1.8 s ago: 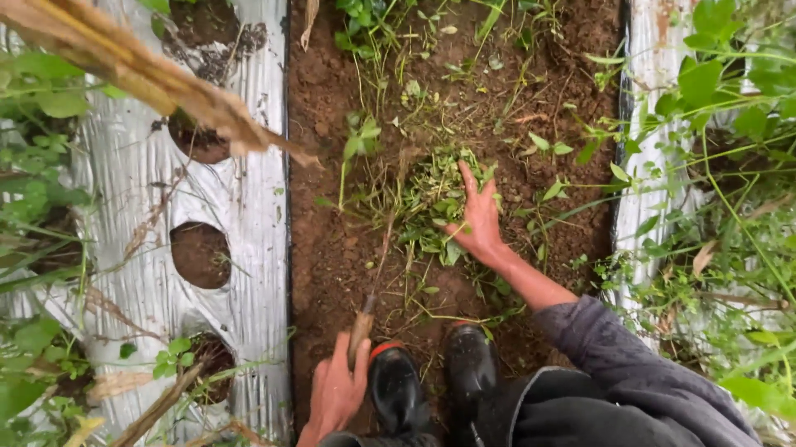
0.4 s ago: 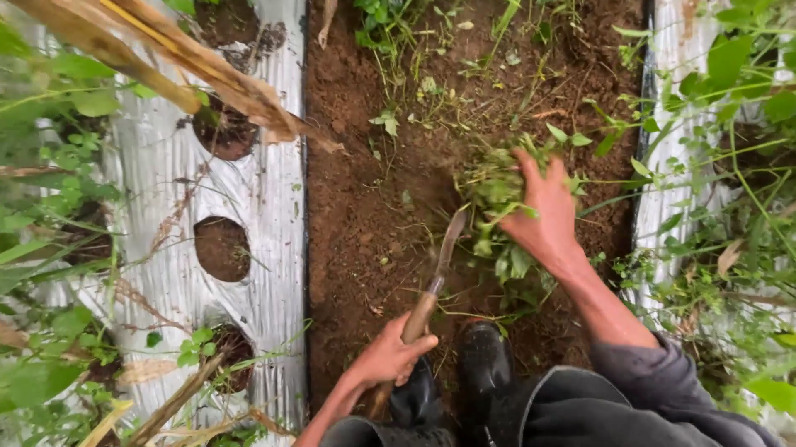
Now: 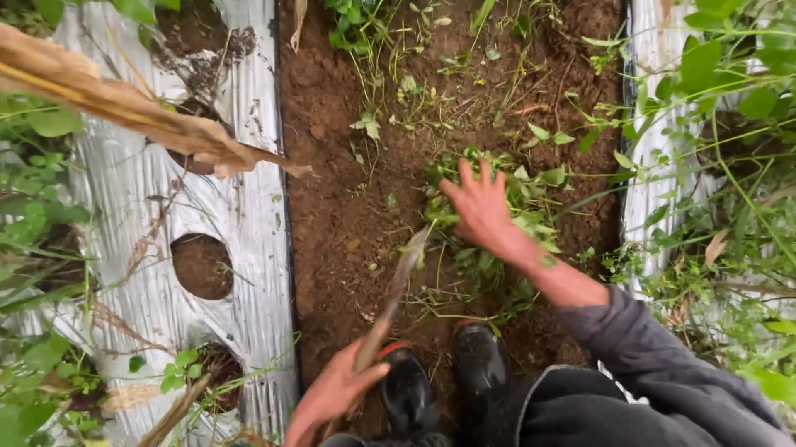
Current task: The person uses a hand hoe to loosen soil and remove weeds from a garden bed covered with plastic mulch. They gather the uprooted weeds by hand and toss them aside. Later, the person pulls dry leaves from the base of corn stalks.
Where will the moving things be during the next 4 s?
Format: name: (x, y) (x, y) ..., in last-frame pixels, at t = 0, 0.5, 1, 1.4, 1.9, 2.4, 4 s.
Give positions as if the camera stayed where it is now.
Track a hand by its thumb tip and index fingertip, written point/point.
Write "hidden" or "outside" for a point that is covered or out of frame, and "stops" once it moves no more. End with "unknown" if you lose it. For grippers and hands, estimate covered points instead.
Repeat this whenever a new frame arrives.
curved hand hoe with wooden handle: (388, 313) (387, 258) (407, 281) (388, 266) (369, 224) (386, 256) hidden
bundle of uprooted green weeds: (488, 211) (490, 211) (492, 219) (479, 215) (487, 166) (493, 184) (673, 380)
left hand: (390, 359)/(389, 321) (389, 319)/(379, 305) (404, 337)/(391, 306) (389, 318)/(378, 317) (387, 271)/(375, 277) (392, 304)/(384, 300) unknown
right hand: (469, 209)/(444, 176) (460, 241)/(477, 186) (475, 252)/(488, 171) (467, 246)/(477, 179) (490, 188)/(535, 140) (500, 210)/(517, 155) (692, 408)/(739, 393)

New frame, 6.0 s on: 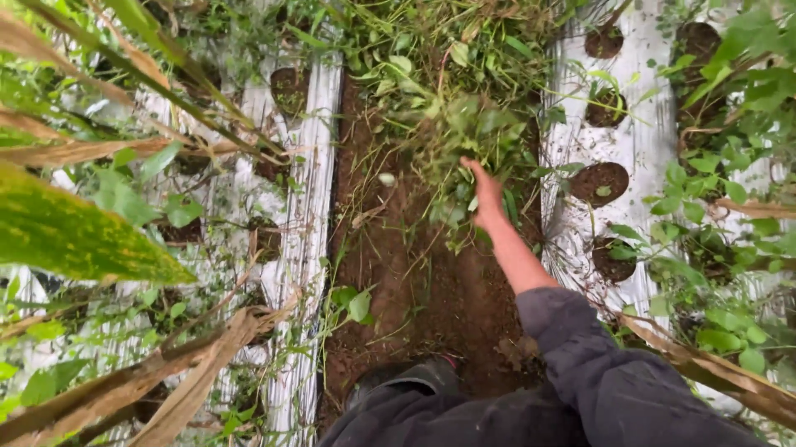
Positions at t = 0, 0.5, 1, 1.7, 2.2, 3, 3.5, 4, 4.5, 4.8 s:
bundle of uprooted green weeds: (463, 139) (441, 156) hidden hidden hidden hidden hidden hidden hidden hidden
right hand: (457, 158)/(478, 165) (445, 214)/(454, 171) (434, 232)/(429, 225) (353, 300)/(347, 301) (330, 340)/(324, 345) outside outside outside outside outside

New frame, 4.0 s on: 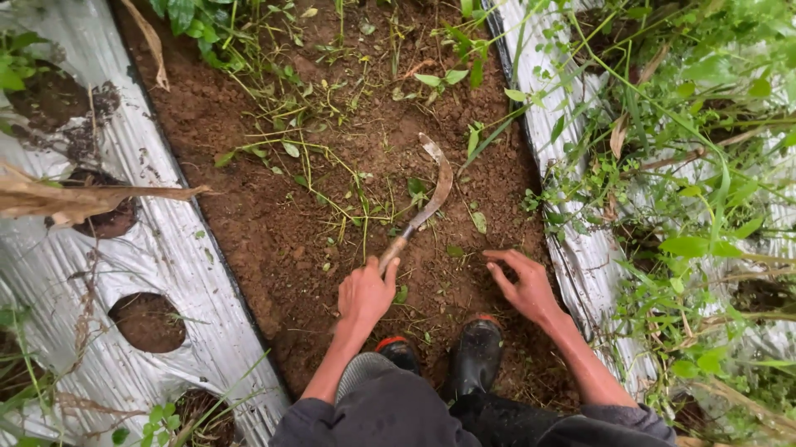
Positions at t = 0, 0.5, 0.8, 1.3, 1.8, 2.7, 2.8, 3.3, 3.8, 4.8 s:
curved hand hoe with wooden handle: (408, 231) (308, 187) (321, 183) (366, 198) (381, 204) (363, 158) (344, 148) (382, 193) (353, 191) (368, 161)
left hand: (400, 266)/(381, 273) (314, 221)/(317, 239) (329, 210)/(353, 231) (375, 236)/(385, 260) (385, 249)/(377, 259) (365, 198)/(367, 214) (357, 182)/(365, 203) (390, 227)/(385, 241) (373, 214)/(383, 232) (385, 190)/(388, 207)
right hand: (491, 264)/(485, 257) (482, 265)/(476, 258) (479, 269)/(472, 261) (482, 272)/(476, 265) (487, 272)/(480, 261) (477, 290)/(467, 280) (475, 290)/(467, 280) (471, 274)/(465, 269) (470, 269)/(463, 263) (462, 265)/(456, 261)

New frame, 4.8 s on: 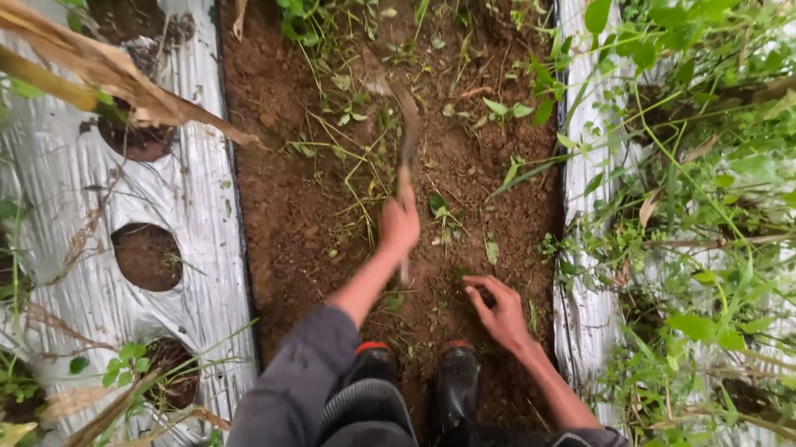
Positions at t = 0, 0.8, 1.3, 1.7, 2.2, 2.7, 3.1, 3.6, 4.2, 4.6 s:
curved hand hoe with wooden handle: (405, 164) (417, 158) (434, 237) (433, 238) (401, 183) (415, 235) (416, 234) (420, 236) (399, 211) (444, 206)
left hand: (415, 195)/(410, 213) (425, 191)/(423, 211) (439, 271)/(434, 289) (439, 271)/(434, 289) (413, 221)/(419, 236) (432, 268)/(427, 285) (429, 266)/(422, 281) (446, 277)/(433, 289) (413, 243)/(422, 260) (452, 236)/(450, 258)

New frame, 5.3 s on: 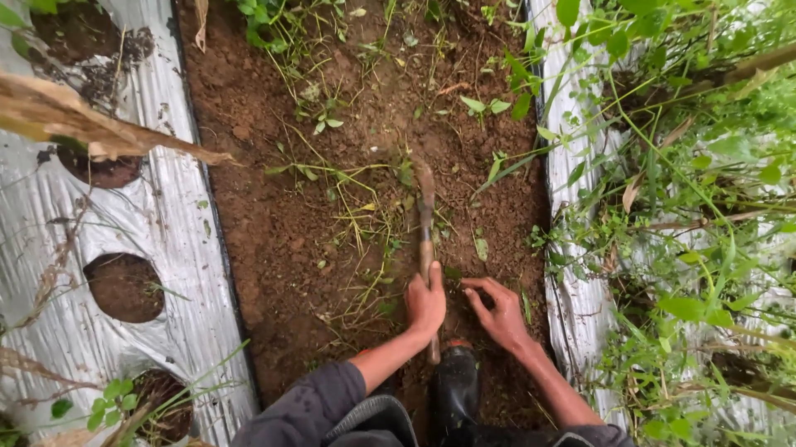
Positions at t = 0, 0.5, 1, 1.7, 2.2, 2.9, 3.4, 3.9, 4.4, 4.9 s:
curved hand hoe with wooden handle: (427, 233) (481, 151) (481, 210) (447, 201) (496, 51) (489, 103) (480, 77) (447, 82) (432, 41) (400, 45)
left hand: (441, 265)/(440, 289) (472, 176)/(474, 222) (475, 232)/(475, 275) (459, 248)/(451, 253) (494, 105)/(493, 122) (482, 130)/(475, 160) (478, 109)/(479, 140) (442, 110)/(448, 151) (414, 68)/(413, 40) (389, 83)/(381, 74)
right hand: (469, 289)/(460, 282) (490, 284)/(483, 279) (491, 284)/(485, 280) (492, 282)/(484, 278) (505, 288)/(496, 281) (500, 292)/(495, 287) (504, 295)/(499, 287) (499, 295)/(495, 288) (504, 292)/(500, 285) (507, 291)/(503, 285)

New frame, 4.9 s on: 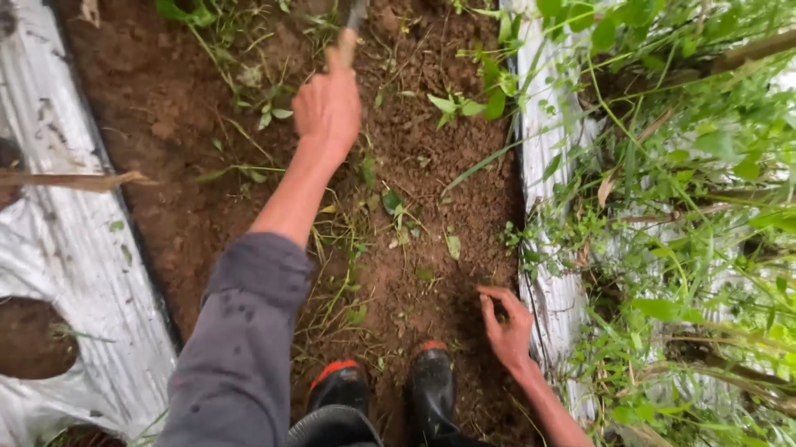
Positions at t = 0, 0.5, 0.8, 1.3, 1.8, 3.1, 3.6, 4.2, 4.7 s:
curved hand hoe with wooden handle: (354, 21) (399, 21) (371, 27) (401, 33) (341, 49) (387, 262) (265, 110) (262, 208) (229, 217)
left hand: (345, 68)/(335, 56) (399, 61)/(398, 9) (362, 87)/(367, 38) (381, 94)/(385, 33) (337, 110)/(327, 52) (411, 306)/(398, 304) (295, 175)/(300, 182) (302, 258)/(290, 260) (258, 254)/(252, 263)
right hand: (485, 295)/(480, 289) (483, 299)/(479, 291) (486, 298)/(481, 291) (484, 299)/(480, 292) (484, 299)/(479, 292) (465, 299)/(460, 291) (453, 286)/(445, 280) (323, 194)/(319, 168) (299, 201)/(300, 193)

